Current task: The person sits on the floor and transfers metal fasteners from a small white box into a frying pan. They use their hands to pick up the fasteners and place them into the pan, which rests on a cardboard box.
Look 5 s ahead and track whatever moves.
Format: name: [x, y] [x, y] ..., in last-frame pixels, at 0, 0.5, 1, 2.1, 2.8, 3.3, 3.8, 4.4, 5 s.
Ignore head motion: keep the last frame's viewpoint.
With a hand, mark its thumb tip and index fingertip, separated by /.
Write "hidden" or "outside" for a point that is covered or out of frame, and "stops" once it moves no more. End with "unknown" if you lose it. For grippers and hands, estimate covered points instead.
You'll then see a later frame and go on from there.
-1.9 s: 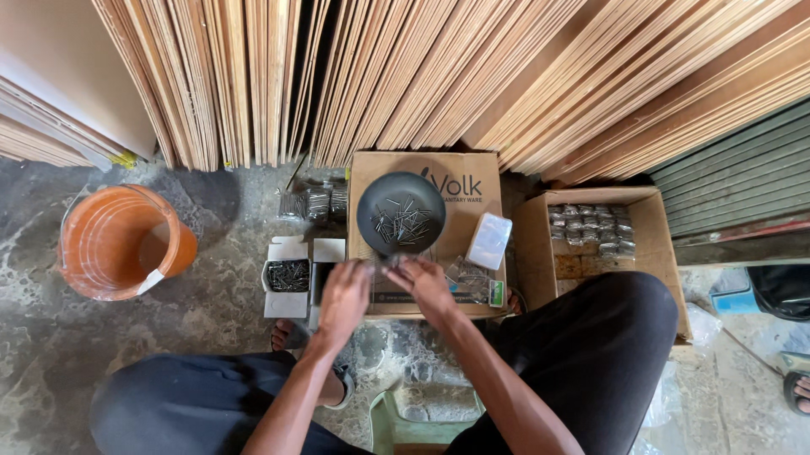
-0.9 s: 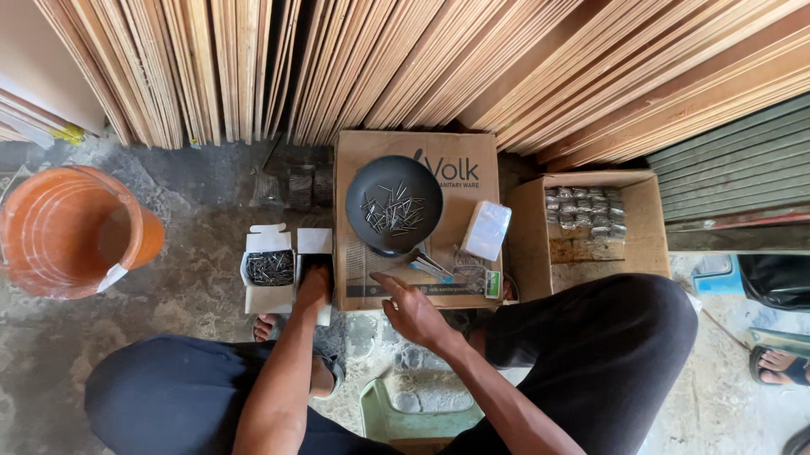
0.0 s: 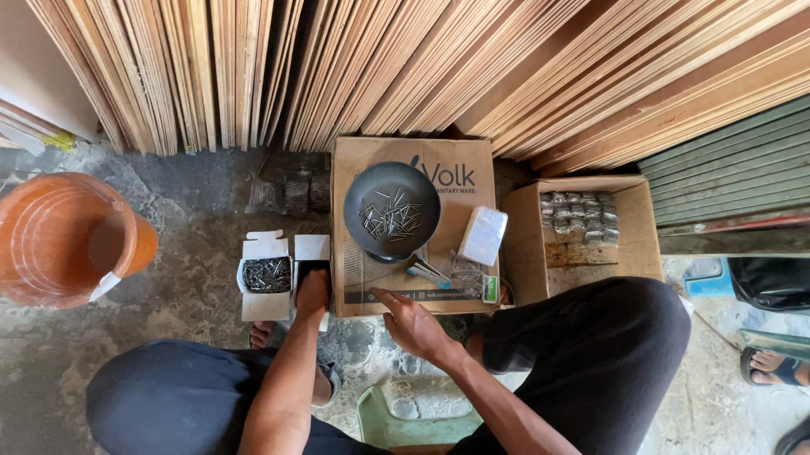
left hand: [321, 289]/[326, 288] [324, 282]/[329, 286] [321, 277]/[321, 279] [385, 297]/[391, 281] [321, 291]/[321, 275] [319, 286]/[325, 282] [318, 283]/[326, 283] [319, 276]/[319, 268] [379, 298]/[390, 284]
right hand: [387, 315]/[370, 290] [389, 315]/[373, 291] [388, 314]/[374, 292] [402, 267]/[400, 275] [388, 303]/[382, 293] [387, 303]/[379, 293] [389, 300]/[380, 292] [388, 302]/[381, 293] [394, 277]/[379, 289]

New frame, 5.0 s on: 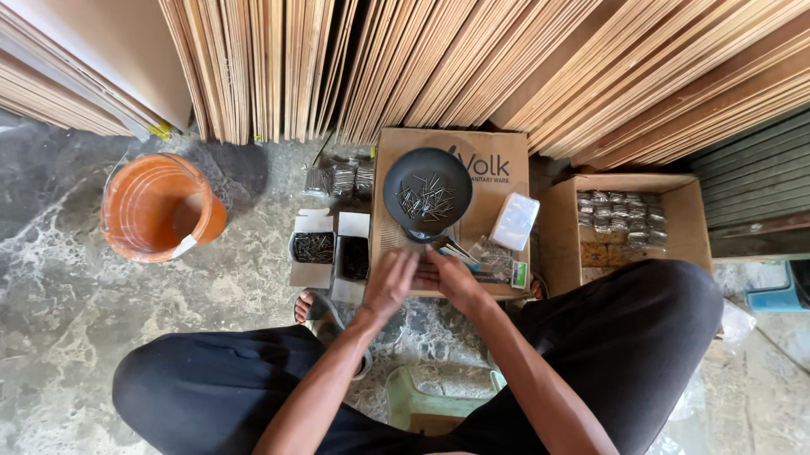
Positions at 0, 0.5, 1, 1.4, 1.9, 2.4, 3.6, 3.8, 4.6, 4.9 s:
left hand: [409, 265]/[419, 254] [372, 248]/[370, 246] [359, 273]/[361, 258] [359, 270]/[363, 262] [361, 281]/[366, 270] [362, 268]/[367, 260] [434, 278]/[441, 271] [427, 270]/[434, 256] [362, 266]/[359, 255] [360, 269]/[362, 270]
right hand: [423, 246]/[409, 259] [442, 232]/[444, 223] [429, 250]/[429, 227] [412, 273]/[405, 262] [413, 275]/[405, 266] [415, 272]/[406, 264] [433, 248]/[423, 257] [453, 247]/[447, 245] [467, 278]/[471, 285] [474, 286]/[486, 275]

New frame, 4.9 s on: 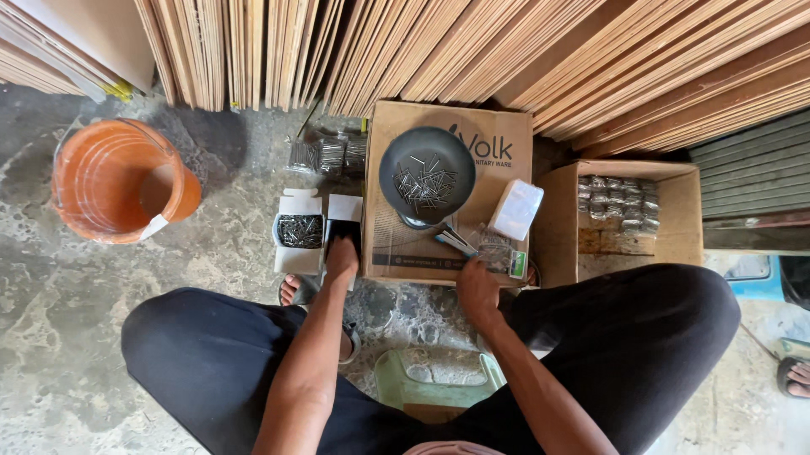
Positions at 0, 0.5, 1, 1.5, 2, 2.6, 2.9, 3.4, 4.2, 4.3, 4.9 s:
left hand: [347, 250]/[349, 251] [345, 248]/[349, 251] [346, 245]/[350, 249] [345, 246]/[350, 252] [341, 253]/[346, 250] [342, 235]/[338, 230] [428, 257]/[434, 242] [390, 237]/[384, 243] [349, 249]/[352, 247] stops
right hand: [466, 271]/[478, 260] [484, 266]/[492, 260] [473, 263]/[477, 250] [470, 268]/[474, 261] [450, 236]/[455, 225] [436, 260]/[432, 252] [438, 237]/[422, 247] [477, 209]/[453, 218] [418, 276]/[411, 264] stops

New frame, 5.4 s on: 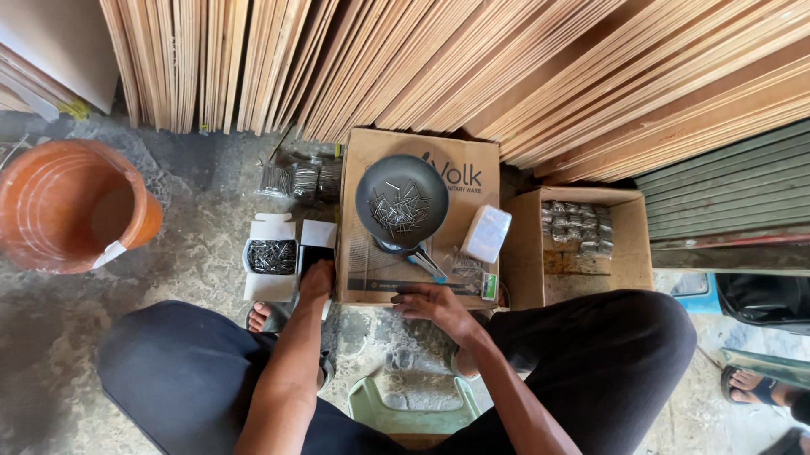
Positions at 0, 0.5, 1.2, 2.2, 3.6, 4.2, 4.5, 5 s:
left hand: [331, 269]/[337, 274] [327, 270]/[332, 274] [335, 260]/[335, 245] [327, 269]/[327, 268] [323, 272]/[327, 273] [314, 254]/[314, 255] [413, 270]/[413, 264] [410, 237]/[399, 219]
right hand: [404, 298]/[396, 288] [412, 293]/[402, 282] [412, 299]/[406, 287] [412, 278]/[411, 265] [409, 302]/[402, 289] [408, 306]/[402, 292] [430, 267]/[417, 267] [440, 244]/[433, 237]

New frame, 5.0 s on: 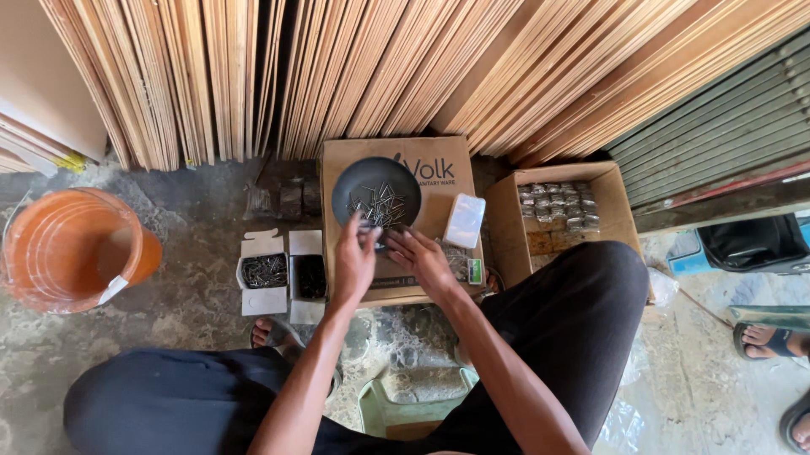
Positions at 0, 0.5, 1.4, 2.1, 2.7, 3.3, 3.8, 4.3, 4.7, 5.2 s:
small clear plastic bag: hidden hidden hidden hidden hidden hidden [449, 255] [418, 248] [407, 252] [399, 268]
left hand: [376, 228]/[365, 214] [315, 275]/[316, 276] [313, 287]/[318, 284] [419, 258]/[414, 262] [455, 274]/[466, 240] [423, 299]/[430, 284] [411, 302]/[422, 292] [411, 263]/[411, 226] [394, 251]/[394, 254] [387, 257]/[390, 258]
right hand: [404, 231]/[401, 227] [383, 293]/[379, 288] [392, 291]/[388, 287] [441, 264]/[445, 261] [471, 224]/[473, 207] [449, 267]/[448, 259] [440, 268]/[444, 264] [428, 259]/[428, 256] [408, 274]/[406, 232] [405, 264]/[400, 257]

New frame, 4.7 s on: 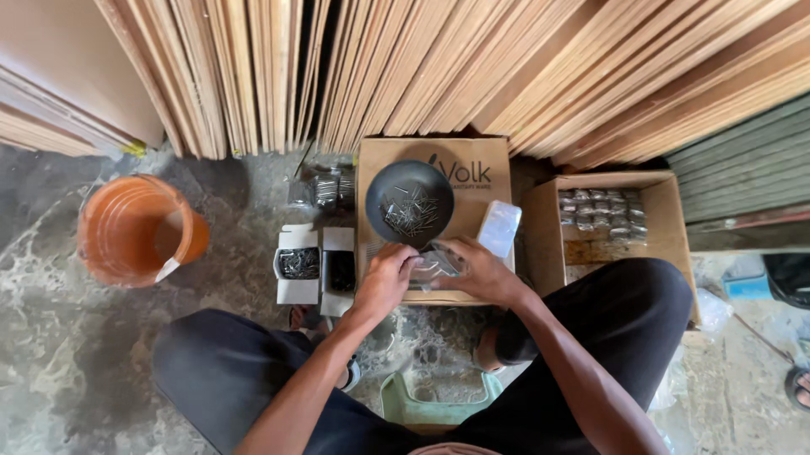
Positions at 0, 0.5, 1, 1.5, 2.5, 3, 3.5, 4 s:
small clear plastic bag: [433, 263] [423, 278] [424, 273] [428, 269] [428, 260] [433, 273] [432, 272] [433, 266]
left hand: [420, 260]/[420, 263] [413, 266]/[415, 268] [417, 272]/[419, 270] [417, 274]/[421, 270] [423, 273]/[427, 272] [442, 278]/[436, 273] [430, 278]/[428, 277] [427, 282]/[428, 276]
right hand: [431, 286]/[433, 242] [429, 275]/[426, 268] [432, 265]/[429, 262] [434, 271]/[433, 265] [438, 281]/[443, 274] [440, 281]/[447, 278] [439, 278]/[447, 276] [436, 286]/[446, 275]

